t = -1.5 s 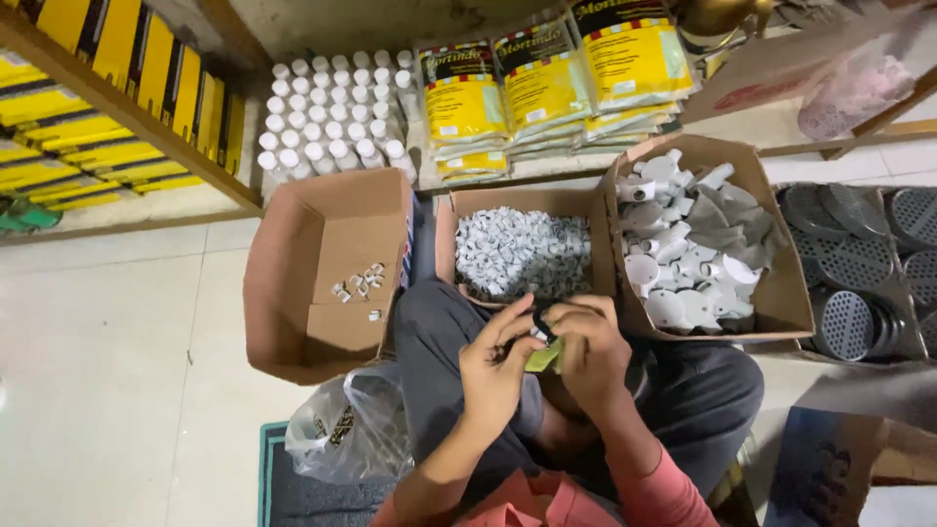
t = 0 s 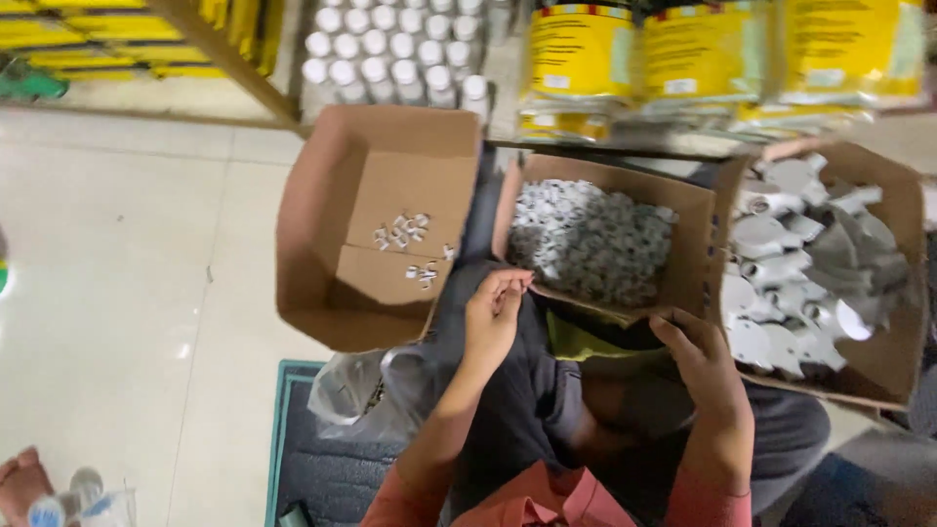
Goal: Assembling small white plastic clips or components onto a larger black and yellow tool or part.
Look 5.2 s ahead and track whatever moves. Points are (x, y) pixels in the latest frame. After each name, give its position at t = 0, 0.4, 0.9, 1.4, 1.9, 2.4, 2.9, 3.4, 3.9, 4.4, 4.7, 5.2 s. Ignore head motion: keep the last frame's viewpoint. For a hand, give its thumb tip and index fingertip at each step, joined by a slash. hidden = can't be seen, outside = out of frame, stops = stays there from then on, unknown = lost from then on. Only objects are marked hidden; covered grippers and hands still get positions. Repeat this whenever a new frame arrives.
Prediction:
black and yellow-green cloth: (603, 337) (677, 333) (676, 305) (660, 323) (709, 410) (695, 412) (682, 404) (677, 414) (679, 439) (675, 421) (650, 407) (561, 338)
small white plastic clip: hidden hidden hidden (674, 303) (739, 379) (735, 416) (703, 416) (675, 391) (664, 399) (654, 406) (641, 400) (539, 325)
left hand: (516, 280)/(527, 272) (570, 233)/(572, 234) (570, 242)/(570, 236) (675, 312)/(660, 290) (713, 398)/(747, 373) (724, 433)/(726, 398) (704, 435)/(686, 398) (662, 390)/(663, 393) (662, 396)/(677, 424) (656, 386)/(654, 407) (640, 375)/(643, 395) (532, 330)/(533, 332)
right hand: (656, 312)/(657, 309) (709, 334)/(712, 341) (680, 294)/(673, 276) (690, 307)/(655, 327) (719, 376)/(708, 396) (703, 398)/(687, 380) (674, 388)/(672, 387) (688, 404)/(685, 411) (718, 429)/(695, 426) (707, 413)/(684, 410) (672, 398)/(667, 378) (586, 299)/(573, 301)

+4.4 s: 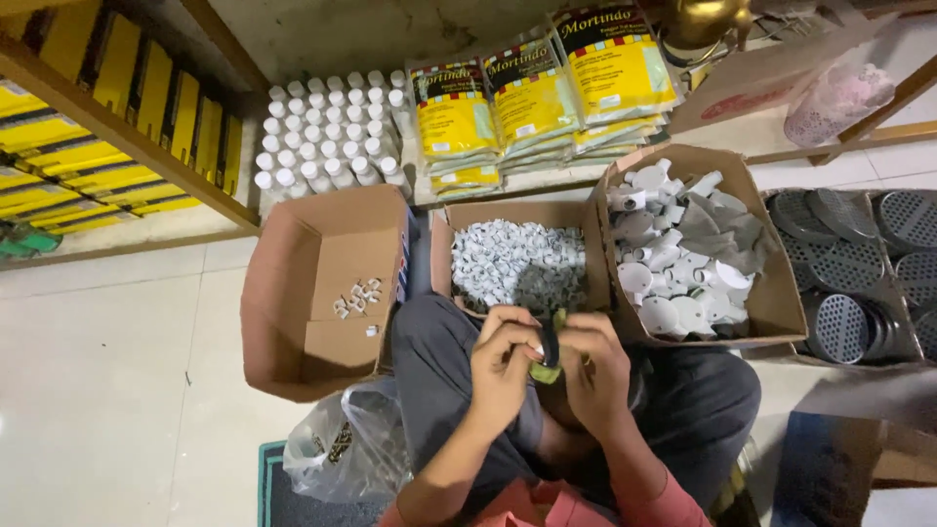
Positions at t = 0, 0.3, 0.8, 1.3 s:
black and yellow-green cloth: (549, 353) (537, 354) (482, 335) (437, 344)
small white plastic clip: (537, 350) (527, 348) (449, 318) (356, 307)
left hand: (534, 333)/(538, 351) (520, 327)/(528, 344) (443, 322)/(448, 327) (356, 323)/(353, 315)
right hand: (569, 338)/(554, 342) (551, 341)/(544, 327) (494, 297)/(486, 302) (407, 313)/(408, 310)

